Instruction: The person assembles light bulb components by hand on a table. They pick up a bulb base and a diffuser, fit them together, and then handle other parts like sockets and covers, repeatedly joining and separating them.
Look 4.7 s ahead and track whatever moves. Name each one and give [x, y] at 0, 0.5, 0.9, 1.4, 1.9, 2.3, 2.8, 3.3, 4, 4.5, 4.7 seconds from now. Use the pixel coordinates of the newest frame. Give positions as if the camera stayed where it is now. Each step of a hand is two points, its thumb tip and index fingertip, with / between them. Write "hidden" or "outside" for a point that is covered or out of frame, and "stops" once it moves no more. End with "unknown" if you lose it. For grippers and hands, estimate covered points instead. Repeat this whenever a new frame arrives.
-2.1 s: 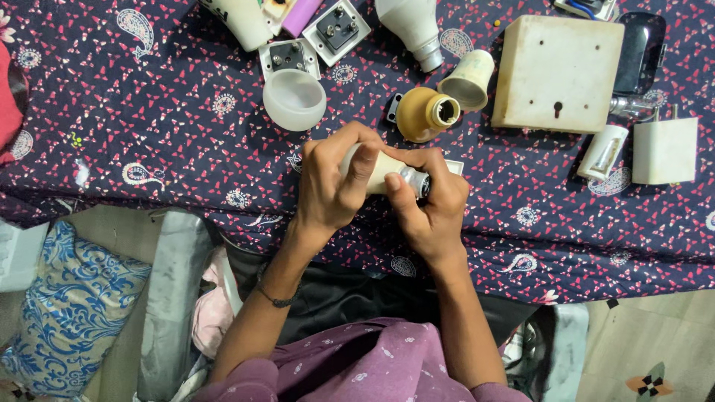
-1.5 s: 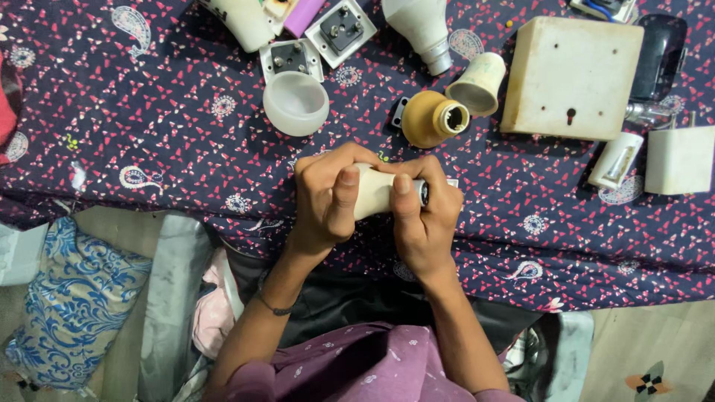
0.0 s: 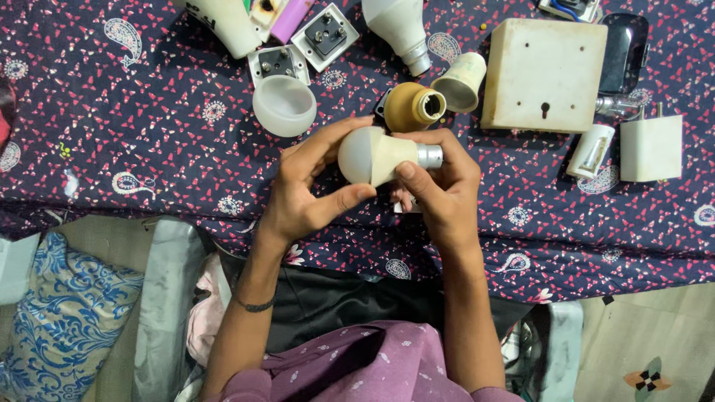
cream LED bulb body with metal cap: [399, 156] [392, 157] [386, 164] [393, 149] [386, 152] [384, 158] [373, 164] [379, 147] stops
small frosted diffuser dome: [354, 155] [348, 162] [343, 167] [341, 156] [341, 154] [340, 159] [329, 163] [331, 146] [335, 147] stops
left hand: [373, 190]/[365, 120] [380, 192]/[366, 127] [367, 196]/[366, 134] [377, 176]/[352, 120] [374, 186]/[359, 120] [373, 190]/[361, 126] [363, 191]/[352, 137] [356, 177]/[339, 104] [351, 179]/[358, 117] [362, 180]/[364, 124] [361, 183]/[363, 123]
right hand: [402, 162]/[401, 145] [395, 164]/[399, 141] [391, 167]/[396, 146] [397, 158]/[403, 140] [388, 160]/[399, 138] [388, 166]/[397, 144] [376, 181]/[390, 145] [379, 172]/[396, 132] [376, 170]/[390, 132] stops

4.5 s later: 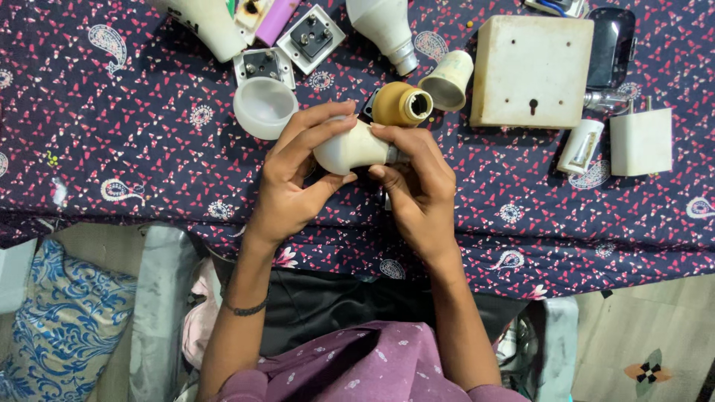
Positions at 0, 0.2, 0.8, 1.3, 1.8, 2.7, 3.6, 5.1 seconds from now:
cream LED bulb body with metal cap: [366, 146] [369, 146] [362, 152] [365, 149] [391, 141] [400, 142] [551, 147] [462, 144]
small frosted diffuser dome: [325, 151] [325, 150] [318, 156] [316, 147] [334, 141] [347, 142] [356, 145] [356, 151]
left hand: [355, 178]/[354, 121] [353, 181]/[353, 120] [348, 191]/[343, 133] [342, 176]/[344, 122] [373, 166]/[366, 109] [385, 172]/[381, 102] [380, 157]/[386, 99] [380, 157]/[387, 109]
right hand: [374, 165]/[378, 129] [372, 166]/[380, 129] [372, 170]/[374, 138] [379, 173]/[383, 127] [400, 162]/[420, 111] [422, 155]/[430, 119] [582, 162]/[615, 144] [425, 170]/[498, 107]

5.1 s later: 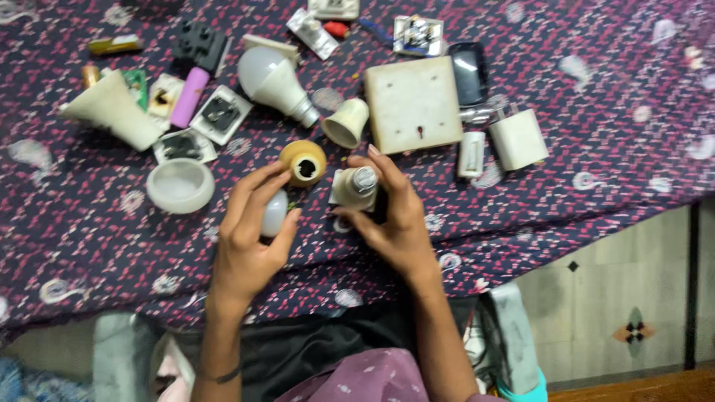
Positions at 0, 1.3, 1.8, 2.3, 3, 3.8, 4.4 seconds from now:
cream LED bulb body with metal cap: [357, 185] [354, 192] [391, 196] [383, 195] [361, 197] [396, 171] [378, 178]
yellow cone-shaped bulb housing: [303, 163] [303, 163] [303, 163] [301, 147] [328, 190] [256, 146] [280, 137]
left hand: [294, 213]/[285, 173] [300, 213]/[292, 173] [284, 217]/[264, 184] [296, 162]/[295, 126] [341, 222]/[361, 164] [289, 160]/[228, 112] [298, 158]/[257, 112]
right hand: [338, 215]/[373, 151] [353, 217]/[354, 174] [364, 211]/[401, 176] [363, 211]/[386, 178] [338, 230]/[379, 173] [393, 190]/[423, 148] [385, 168]/[393, 154]

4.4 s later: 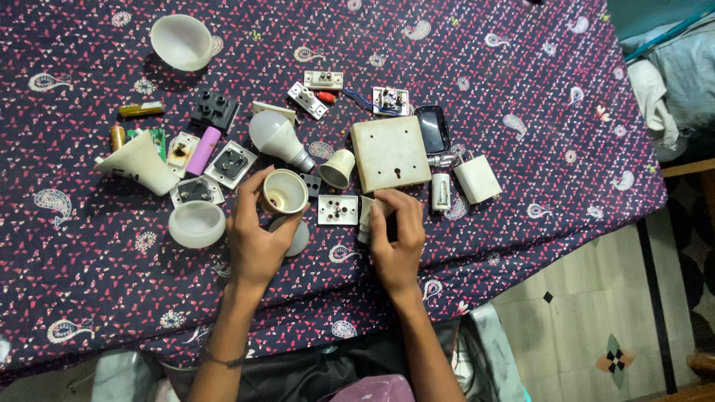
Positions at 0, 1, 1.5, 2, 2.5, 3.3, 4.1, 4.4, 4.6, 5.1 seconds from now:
cream LED bulb body with metal cap: [370, 218] [386, 215] stops
yellow cone-shaped bulb housing: [284, 192] [287, 212] [280, 207] [293, 203] [266, 203] [306, 206] [320, 216] [317, 223] [326, 216] [275, 190]
cream cone-shaped plastic housing: [337, 169] [298, 217] [300, 199] [321, 199] [324, 209] [315, 224] [329, 229] [329, 240] [337, 233] [303, 193]
left hand: [304, 205]/[271, 169] [301, 227]/[276, 194] [299, 218]/[275, 180] [299, 223]/[279, 184] [286, 213]/[250, 195] [288, 240]/[306, 213] [292, 233]/[293, 200] [304, 228]/[302, 202] [325, 247]/[316, 215] [281, 216]/[273, 205]
right hand: [375, 208]/[380, 196] [307, 209]/[308, 200] [287, 224]/[292, 172] [303, 215]/[325, 173] [312, 210]/[315, 183] [297, 228]/[318, 165] [299, 218]/[311, 198] [346, 210]/[314, 220] [360, 197]/[324, 191] [310, 212]/[321, 171]

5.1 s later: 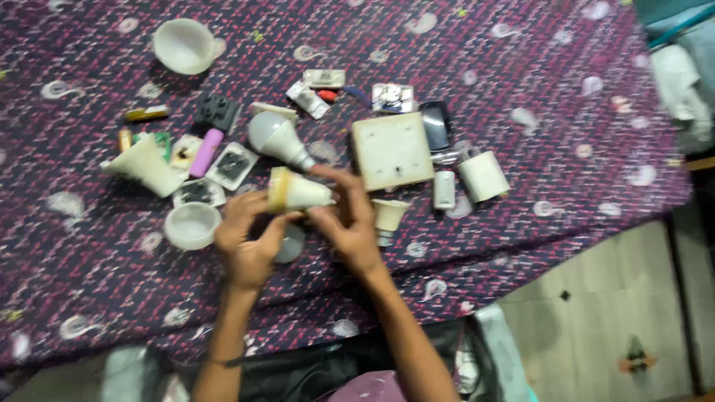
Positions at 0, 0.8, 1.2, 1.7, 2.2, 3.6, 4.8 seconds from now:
yellow cone-shaped bulb housing: [279, 190] [280, 192] [262, 184] [272, 180] [288, 188] [288, 208] [293, 216]
cream cone-shaped plastic housing: [306, 193] [300, 195] [288, 188] [295, 186] [313, 186] [317, 193] [318, 205]
left hand: [283, 216]/[275, 205] [299, 213]/[268, 183] [283, 196]/[253, 166] [254, 194]/[251, 170] [276, 197]/[267, 173] [299, 229]/[268, 189] [309, 232]/[297, 185]
right hand: [310, 212]/[322, 172] [314, 199]/[307, 186] [298, 212]/[302, 175] [305, 201]/[310, 178] [325, 195]/[332, 168] [321, 201]/[340, 164] [332, 210]/[336, 190]

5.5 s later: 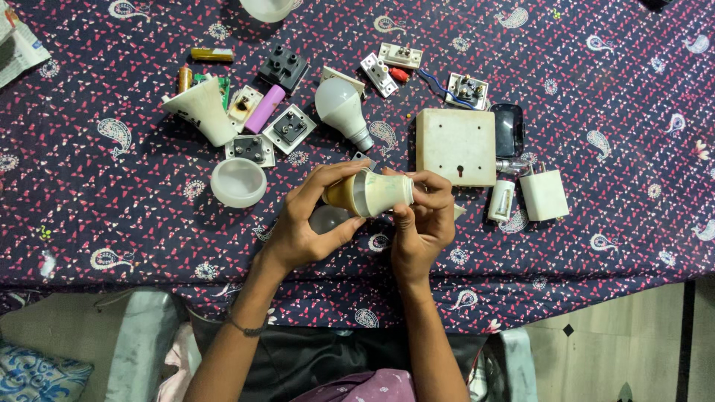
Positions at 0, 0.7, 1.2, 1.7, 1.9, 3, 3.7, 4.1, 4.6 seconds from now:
cream cone-shaped plastic housing: [383, 193] [378, 190] [377, 187] [380, 190] [381, 189] [373, 195] [365, 193] [361, 193] [360, 189]
right hand: [398, 205]/[410, 191] [380, 201]/[403, 171] [382, 200]/[395, 168] [383, 201]/[393, 169] [385, 198]/[394, 169] [375, 207]/[389, 180] [364, 206]/[381, 178] [361, 207]/[375, 177] [358, 206]/[378, 169]

